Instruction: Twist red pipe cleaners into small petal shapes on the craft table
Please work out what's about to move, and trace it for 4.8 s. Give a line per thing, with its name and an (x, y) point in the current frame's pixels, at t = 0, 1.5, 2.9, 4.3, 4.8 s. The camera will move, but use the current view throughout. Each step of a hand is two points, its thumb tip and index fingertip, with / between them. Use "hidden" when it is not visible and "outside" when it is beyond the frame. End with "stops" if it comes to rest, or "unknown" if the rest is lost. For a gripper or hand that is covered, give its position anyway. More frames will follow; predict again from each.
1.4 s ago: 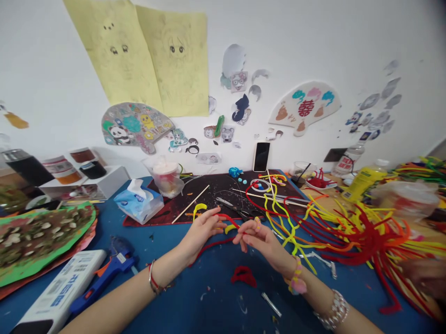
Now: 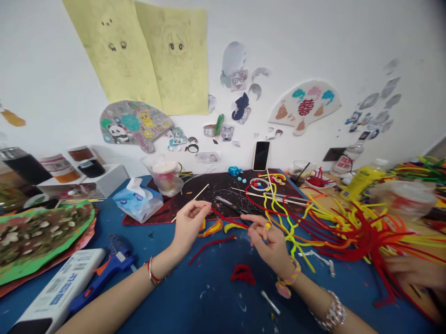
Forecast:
red pipe cleaner: (229, 220) (235, 241) (226, 230) stops
left hand: (209, 208)/(208, 209) (228, 227)/(232, 229) (219, 217)/(221, 217) stops
right hand: (251, 230)/(255, 249) (239, 234)/(240, 235) (233, 245)/(231, 241) (238, 241)/(233, 243) (239, 241)/(234, 241)

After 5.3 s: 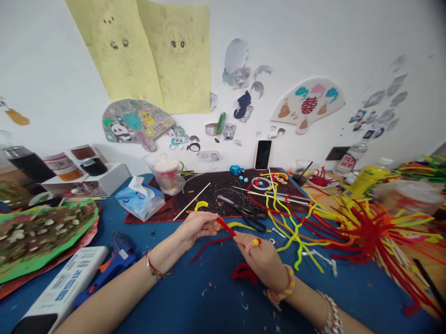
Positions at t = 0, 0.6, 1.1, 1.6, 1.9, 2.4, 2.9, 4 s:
red pipe cleaner: (226, 227) (228, 227) (228, 227) (231, 230) (232, 234) (233, 244) (233, 247) (236, 240)
left hand: (219, 215)/(219, 219) (222, 213)/(224, 218) (231, 224)/(231, 234) (235, 233)/(232, 242) (235, 239)/(231, 247) (231, 248)/(230, 255) (229, 250)/(230, 257) (237, 245)/(234, 259)
right hand: (243, 245)/(233, 241) (240, 245)/(234, 241) (239, 248)/(232, 239) (238, 252)/(231, 245) (240, 242)/(237, 240) (238, 239)/(236, 239) (235, 241)/(235, 242) (241, 232)/(255, 233)

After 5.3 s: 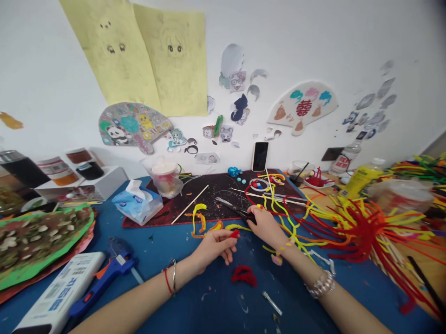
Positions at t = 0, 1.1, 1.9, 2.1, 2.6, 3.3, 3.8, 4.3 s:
red pipe cleaner: (235, 235) (206, 199) (208, 201) (212, 205) (218, 211) (221, 217) stops
black-handled scissors: (239, 212) (233, 234) (230, 234) (231, 234) (231, 230) (232, 234) (238, 231) (250, 203)
left hand: (237, 240)/(240, 239) (208, 201)/(212, 210) (208, 205)/(209, 215) (212, 211)/(212, 222) (216, 217)/(216, 229) (217, 221)/(216, 231) (219, 220)/(218, 231) (228, 221)/(232, 229)
right hand: (250, 219)/(249, 214) (248, 263)/(242, 267) (247, 267)/(239, 272) (250, 263)/(237, 272) (248, 256)/(240, 269) (253, 262)/(239, 270) (246, 258)/(247, 266) (255, 221)/(256, 217)

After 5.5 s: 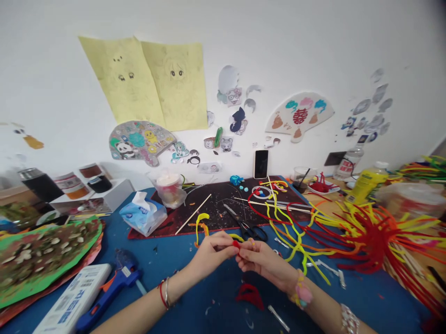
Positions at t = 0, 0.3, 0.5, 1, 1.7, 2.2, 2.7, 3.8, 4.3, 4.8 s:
red pipe cleaner: (236, 245) (235, 244) (234, 244) (228, 238) (232, 247) (234, 244) (233, 243) (234, 242) (236, 242) (230, 235)
red pipe cleaner: (207, 258) (207, 258) (207, 258) (207, 258) (237, 246) (244, 264) (264, 288) (267, 294) (269, 294) (273, 297)
left hand: (238, 250)/(240, 251) (238, 251)/(234, 253) (238, 251)/(232, 253) (233, 245)/(233, 252) (235, 251)/(234, 262) (240, 249)/(239, 251) (240, 251)/(237, 247) (237, 244)/(239, 243) (241, 249)/(245, 247) (236, 242)/(235, 239)
right hand: (240, 251)/(237, 255) (239, 253)/(234, 258) (237, 258)/(232, 263) (236, 252)/(232, 258) (239, 247)/(235, 245) (248, 233)/(247, 237) (240, 247)/(239, 248) (242, 245)/(240, 246) (241, 244)/(241, 246) (244, 245)/(239, 241)

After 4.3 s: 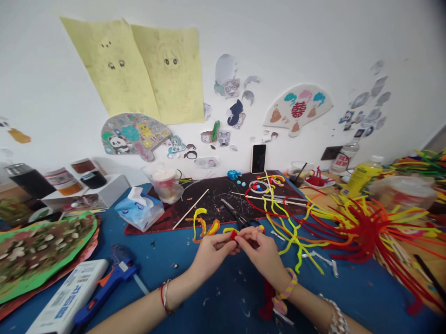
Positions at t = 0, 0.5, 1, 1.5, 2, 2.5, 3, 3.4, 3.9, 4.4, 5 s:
red pipe cleaner: (233, 236) (228, 229) (229, 232) (232, 234) (233, 236) (232, 237) (231, 231) (228, 229) (226, 228) (225, 231) (225, 233)
red pipe cleaner: (266, 287) (269, 291) (270, 292) (268, 290) (270, 290) (269, 280) (265, 275) (266, 278) (265, 281) stops
left hand: (238, 243)/(242, 240) (233, 235)/(232, 233) (235, 237)/(232, 237) (236, 240)/(235, 239) (236, 241)/(235, 239) (236, 242)/(238, 242) (234, 241)/(238, 242) (233, 235)/(227, 232) (231, 233)/(225, 233) stops

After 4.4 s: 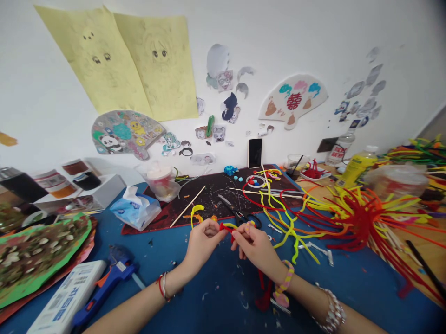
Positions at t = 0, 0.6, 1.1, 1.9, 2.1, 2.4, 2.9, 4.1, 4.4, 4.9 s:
red pipe cleaner: (222, 227) (221, 229) (222, 226) (228, 232) (229, 233) (229, 234) (224, 229) (227, 235) (226, 240) (229, 248)
red pipe cleaner: (261, 276) (261, 276) (261, 276) (263, 278) (261, 276) (263, 275) (230, 228) (237, 239) (239, 241) (238, 244)
left hand: (227, 232)/(220, 233) (225, 230)/(220, 231) (227, 229)/(223, 230) (227, 231)/(227, 234) (227, 231)/(228, 229) (233, 238)/(235, 234) (227, 231)/(231, 231) (228, 231)/(232, 241) stops
right hand: (235, 233)/(236, 240) (234, 234)/(234, 241) (234, 233)/(236, 241) (236, 233)/(234, 241) (235, 233)/(232, 235) (234, 232)/(234, 233) (233, 234)/(236, 252) (233, 232)/(233, 244) (235, 236)/(236, 249) (235, 238)/(237, 252)

